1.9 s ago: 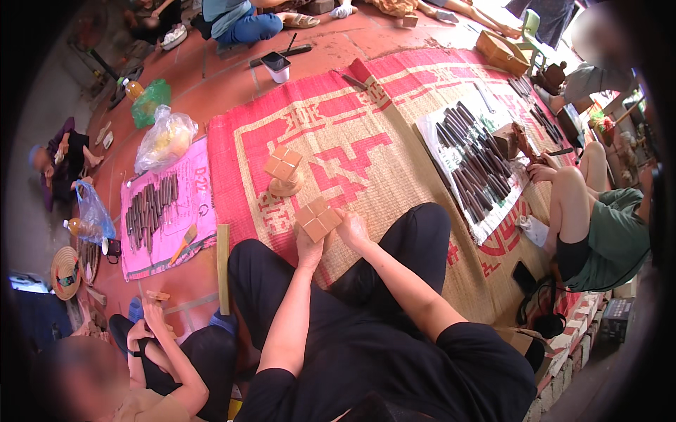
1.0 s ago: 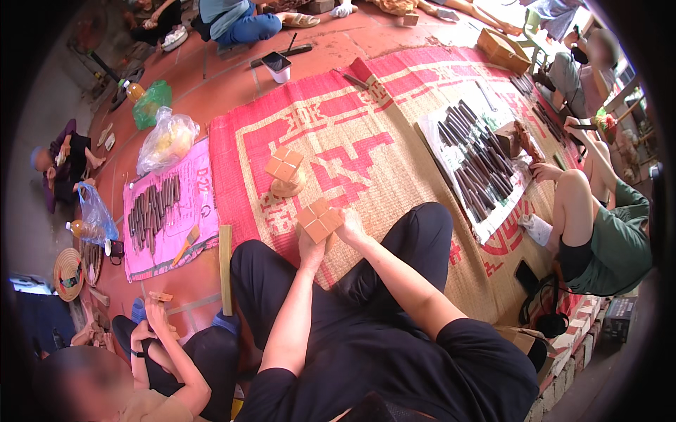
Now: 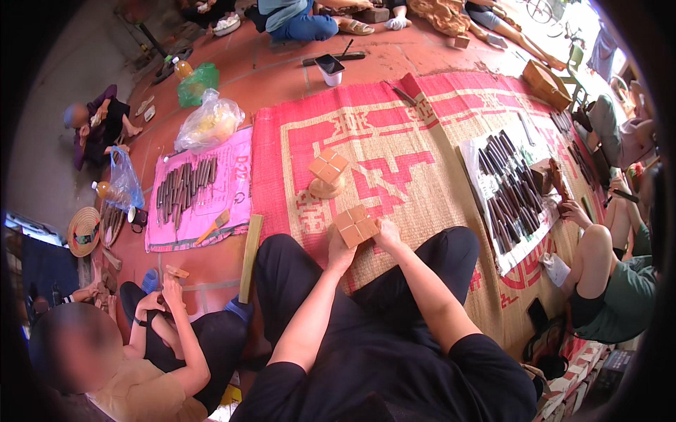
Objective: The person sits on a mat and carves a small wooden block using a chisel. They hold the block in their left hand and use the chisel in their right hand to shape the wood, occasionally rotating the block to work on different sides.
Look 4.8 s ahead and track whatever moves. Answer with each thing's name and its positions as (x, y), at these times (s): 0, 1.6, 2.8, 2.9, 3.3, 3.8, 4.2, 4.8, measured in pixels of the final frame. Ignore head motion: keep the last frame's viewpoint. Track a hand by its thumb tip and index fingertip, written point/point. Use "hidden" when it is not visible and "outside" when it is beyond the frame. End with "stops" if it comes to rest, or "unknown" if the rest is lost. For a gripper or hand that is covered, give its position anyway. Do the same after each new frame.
small brown piece of sandpaper: hidden hidden hidden hidden (375, 237) (373, 238) (366, 241) (362, 242)
left hand: (360, 234)/(353, 224) (362, 233)/(344, 214) (361, 231)/(351, 220) (361, 231)/(351, 219) (360, 231)/(349, 220) stops
right hand: (367, 226)/(367, 224) (361, 221)/(364, 218) (367, 225)/(366, 220) (372, 229)/(371, 226) (373, 239)/(372, 233) (370, 244)/(373, 240) (366, 252)/(368, 247) (362, 243)/(365, 241)

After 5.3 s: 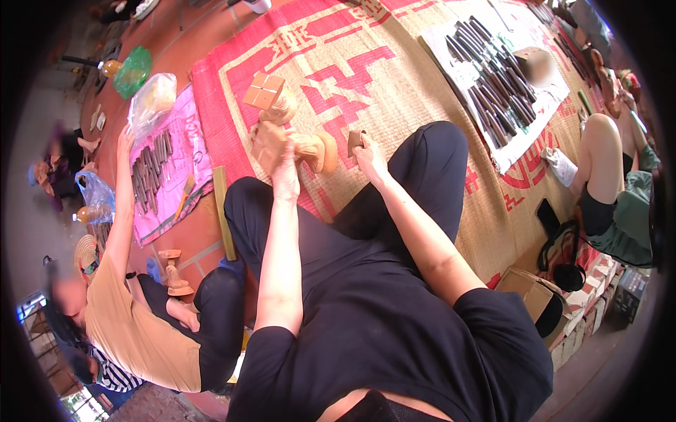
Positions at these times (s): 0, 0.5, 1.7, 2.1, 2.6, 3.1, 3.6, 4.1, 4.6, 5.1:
wooden carving with grooved square base: (297, 149) (277, 154) (269, 154) (284, 151) (301, 155) (296, 159) (294, 164) (300, 164) (301, 171) (308, 168)
small brown piece of sandpaper: (355, 141) (346, 145) (341, 154) (346, 146) (348, 147) (342, 152) (336, 153) (333, 144) (314, 135) (327, 139)
left hand: (289, 141)/(292, 133) (242, 146)/(259, 138) (232, 147)/(248, 134) (257, 140)/(270, 132) (298, 143)/(300, 135) (292, 145)/(292, 142) (298, 154)/(298, 149) (312, 154)/(307, 144) (319, 157)/(311, 149) (327, 160)/(319, 149)
right hand: (358, 148)/(355, 145) (350, 150)/(346, 150) (345, 158)/(343, 152) (347, 154)/(345, 139) (346, 154)/(350, 150) (339, 159)/(336, 155) (338, 158)/(339, 151) (342, 155)/(335, 146) (321, 133)/(319, 132) (336, 139)/(334, 138)

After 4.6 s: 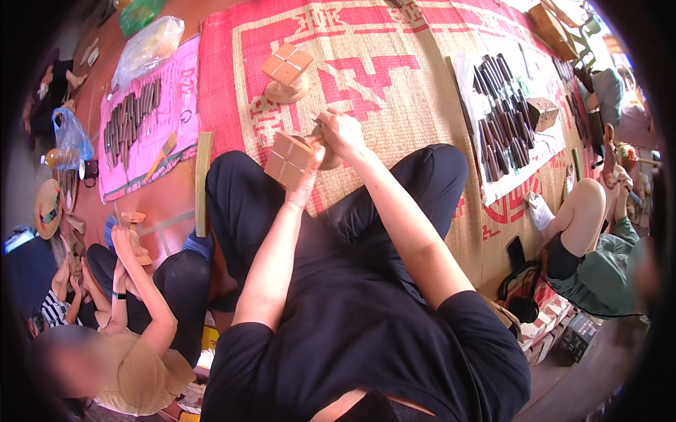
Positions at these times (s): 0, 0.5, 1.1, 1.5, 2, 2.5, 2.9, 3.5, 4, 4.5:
wooden carving with grooved square base: (300, 158) (307, 157) (303, 153) (300, 152) (305, 153) (315, 149) (317, 146) (305, 144) (311, 144) (314, 146)
small brown piece of sandpaper: (319, 123) (331, 131) (325, 120) (339, 124) (328, 130) (348, 127) (349, 131) (336, 133) (338, 133) (345, 134)
right hand: (328, 123)/(325, 122) (341, 133)/(338, 131) (334, 127)/(329, 123) (353, 137)/(346, 130) (345, 132)/(336, 125) (353, 127)/(345, 122) (351, 132)/(347, 125) (345, 143)/(346, 136) (342, 142)/(345, 137) (347, 140)/(349, 136)

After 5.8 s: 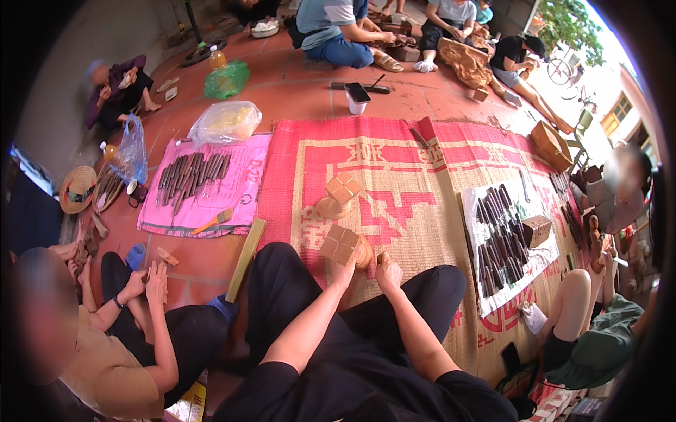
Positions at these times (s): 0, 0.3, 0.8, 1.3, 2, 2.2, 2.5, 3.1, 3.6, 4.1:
wooden carving with grooved square base: (345, 248) (359, 243) (350, 252) (364, 260) (358, 260) (350, 256) stops
left hand: (361, 249)/(354, 243) (372, 256)/(366, 246) (370, 265)/(362, 251) (374, 275)/(360, 249) (372, 269)/(364, 252) (368, 265)/(361, 250) (369, 261)/(363, 248) (367, 260)/(359, 246) (363, 259)/(353, 243) (366, 264)/(351, 242)

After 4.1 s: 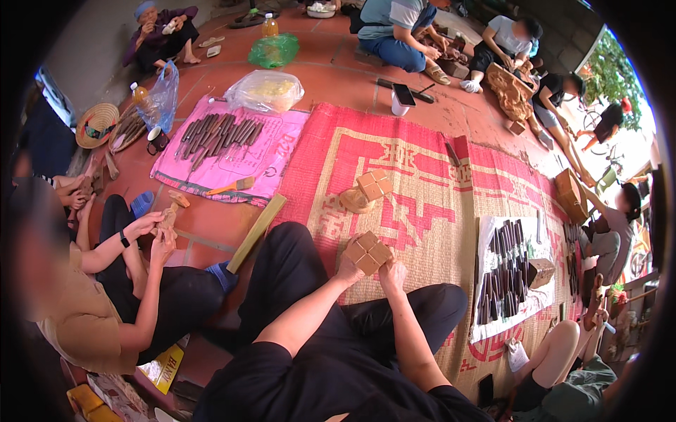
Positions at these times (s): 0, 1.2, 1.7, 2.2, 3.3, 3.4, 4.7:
wooden carving with grooved square base: (368, 253) (368, 252) (368, 255) (366, 252) (378, 251) (379, 252) (378, 243)
small brown piece of sandpaper: (390, 256) (385, 264) (383, 271) (385, 265) hidden hidden hidden
left hand: (377, 264)/(368, 239) (374, 260)/(367, 240) (374, 261)/(366, 242) (373, 257)/(366, 239) (384, 255)/(375, 232) (384, 255)/(374, 231) (380, 248)/(369, 228)
right hand: (384, 262)/(386, 254) (379, 262)/(383, 261) (379, 269)/(384, 264) (383, 267)/(386, 262) (382, 269)/(384, 271) (384, 269)/(386, 271) (383, 261)/(386, 262)

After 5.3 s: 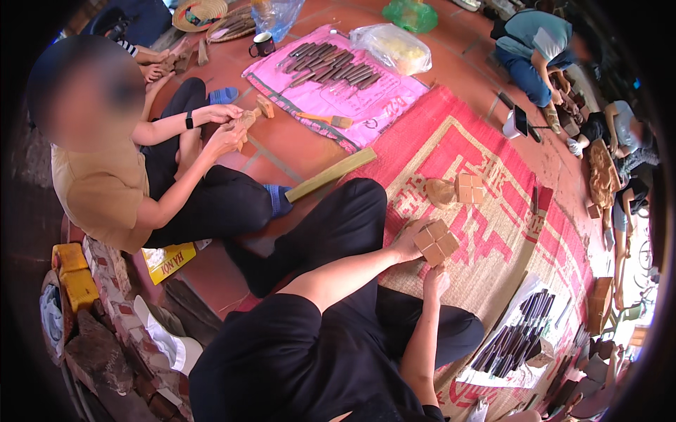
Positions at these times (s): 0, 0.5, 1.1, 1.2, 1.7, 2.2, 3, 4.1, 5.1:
wooden carving with grooved square base: (435, 243) (435, 243) (431, 244) (432, 245) (424, 241) (425, 247) stops
small brown piece of sandpaper: hidden hidden (444, 264) (446, 262) (435, 256) (441, 253) (442, 249) (455, 245) (441, 258)
left hand: (435, 247)/(435, 224) (433, 249)/(437, 228) (432, 253)/(434, 224) (432, 253)/(434, 224) (425, 250)/(430, 227) (427, 252)/(435, 233) (426, 254)/(438, 231) (426, 254)/(435, 237) (429, 263)/(442, 241)
right hand: (435, 264)/(435, 266) (437, 255)/(438, 256) (442, 260)/(441, 259) (442, 256)/(442, 252) (439, 250)/(438, 245) (439, 251)/(437, 242) (440, 249)/(438, 240) (446, 253)/(448, 249) (441, 259)/(440, 249)

